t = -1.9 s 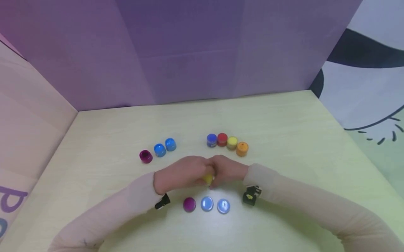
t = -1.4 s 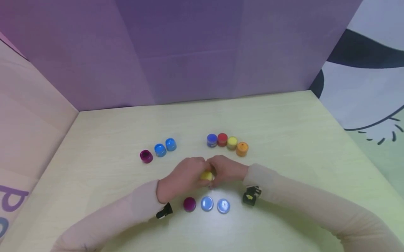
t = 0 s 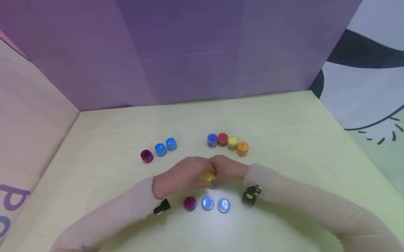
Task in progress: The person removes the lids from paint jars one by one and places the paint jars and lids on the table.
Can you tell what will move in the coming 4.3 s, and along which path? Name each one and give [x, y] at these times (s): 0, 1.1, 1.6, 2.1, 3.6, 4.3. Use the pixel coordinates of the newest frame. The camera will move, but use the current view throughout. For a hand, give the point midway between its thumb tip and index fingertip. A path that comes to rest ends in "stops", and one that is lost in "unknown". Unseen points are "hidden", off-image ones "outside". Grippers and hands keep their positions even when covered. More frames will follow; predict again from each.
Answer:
yellow jar lid: [207, 176] [207, 175] [205, 173] [184, 184] [175, 205] [175, 205]
left hand: [214, 180] [215, 179] [212, 175] [191, 186] [199, 184] [211, 179]
right hand: [207, 179] [206, 178] [206, 177] [208, 181] [210, 178] [227, 169]

